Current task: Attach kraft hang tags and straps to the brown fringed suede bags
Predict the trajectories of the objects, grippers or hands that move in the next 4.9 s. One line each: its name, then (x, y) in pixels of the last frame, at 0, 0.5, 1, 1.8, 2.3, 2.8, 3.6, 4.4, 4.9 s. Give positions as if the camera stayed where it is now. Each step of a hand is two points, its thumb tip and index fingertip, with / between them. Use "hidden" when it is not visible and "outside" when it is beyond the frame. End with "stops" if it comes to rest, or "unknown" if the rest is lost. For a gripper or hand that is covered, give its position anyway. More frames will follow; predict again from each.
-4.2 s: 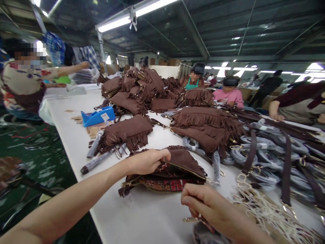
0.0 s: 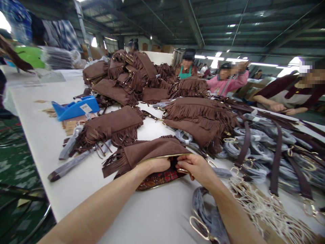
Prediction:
brown fringed suede bag: (150, 160) (149, 159) (150, 160) (148, 156) (147, 158) (145, 158) (147, 156) (145, 154) (148, 153)
right hand: (178, 164)/(177, 161) (178, 164)/(176, 160) (180, 164)/(175, 161) (187, 163)/(183, 161) (188, 152)/(182, 150) (177, 155)/(174, 155) (177, 155)/(173, 158) (177, 150)/(171, 150) unknown

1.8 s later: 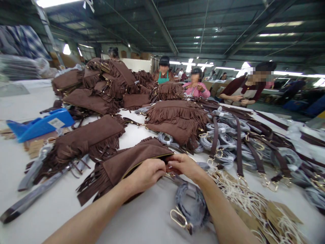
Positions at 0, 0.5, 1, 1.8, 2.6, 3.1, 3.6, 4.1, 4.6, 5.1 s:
brown fringed suede bag: (129, 166) (128, 168) (127, 168) (130, 165) (128, 164) (131, 162) (134, 160) (126, 167) (126, 164) (125, 161)
left hand: (164, 171)/(164, 178) (156, 159)/(157, 164) (156, 164)/(161, 169) (149, 156)/(157, 154) (148, 156)/(156, 152) unknown
right hand: (168, 165)/(164, 164) (166, 154)/(161, 153) (157, 159)/(155, 160) (159, 159)/(156, 162) (159, 154)/(155, 154) unknown

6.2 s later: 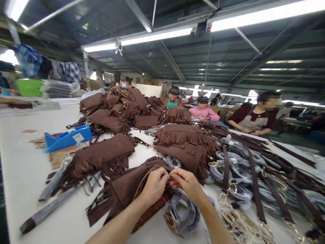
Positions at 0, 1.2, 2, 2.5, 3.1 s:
brown fringed suede bag: (133, 188) (135, 190) (140, 188) (138, 193) (136, 189)
coiled strap in plastic wrap: (183, 212) (183, 212) (179, 216) (148, 215) hidden
left hand: (167, 176)/(168, 182) (165, 183)/(168, 188) (136, 199)/(141, 197) (141, 200)/(149, 198) (115, 219)/(128, 215)
right hand: (171, 175)/(169, 179) (172, 181)/(171, 189) (186, 228)/(177, 220) (155, 205)/(145, 204) (148, 209)/(138, 200)

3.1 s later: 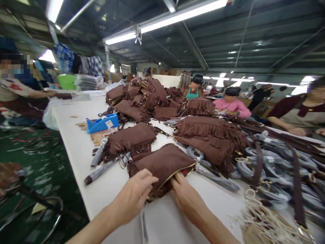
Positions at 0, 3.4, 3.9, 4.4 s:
brown fringed suede bag: (162, 167) (176, 156) stops

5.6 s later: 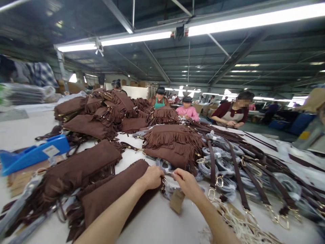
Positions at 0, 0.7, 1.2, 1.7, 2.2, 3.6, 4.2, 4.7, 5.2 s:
brown fringed suede bag: (116, 195) (117, 196) (120, 194) (120, 194) (117, 196) (118, 195) (118, 196) (121, 191) (121, 191)
kraft hang tag with string: (177, 201) (181, 212) (179, 205) (180, 206) (182, 206) (182, 205) (182, 205) (170, 196) (168, 193)
left hand: (161, 178)/(165, 181) (159, 177)/(163, 181) (161, 176)/(163, 179) (161, 177)/(163, 180) (161, 178)/(164, 180) (157, 179)/(161, 176) (162, 179)/(162, 177) (161, 165)/(160, 168) (163, 176)/(165, 179)
right hand: (173, 175)/(173, 182) (166, 181)/(166, 187) (168, 175)/(170, 182) (169, 178)/(171, 188) (169, 175)/(169, 182) (168, 177)/(167, 181) (165, 178)/(165, 182) (164, 175)/(162, 174) (166, 171)/(164, 173)

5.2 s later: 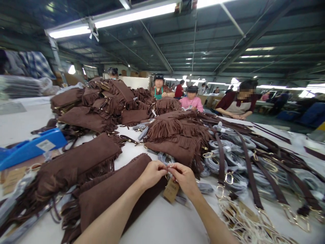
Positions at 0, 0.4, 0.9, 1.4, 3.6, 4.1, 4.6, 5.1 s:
brown fringed suede bag: (116, 193) (116, 193) (116, 193) (116, 193) (84, 157) (68, 169) stops
kraft hang tag with string: (171, 190) (173, 192) (182, 188) (168, 166) (120, 146) stops
coiled strap in plastic wrap: (165, 159) (165, 159) (165, 159) (165, 159) (165, 159) (165, 159) (165, 159) (156, 172)
left hand: (166, 172)/(167, 175) (166, 173)/(166, 174) (164, 170)/(164, 170) (164, 167)/(161, 164) (120, 182)/(121, 180) unknown
right hand: (168, 168)/(166, 169) (168, 169)/(169, 170) (170, 170)/(171, 170) (169, 167)/(168, 166) (289, 119)/(251, 116) (181, 134)/(178, 134) (173, 147)/(176, 153) (190, 144)/(189, 143)

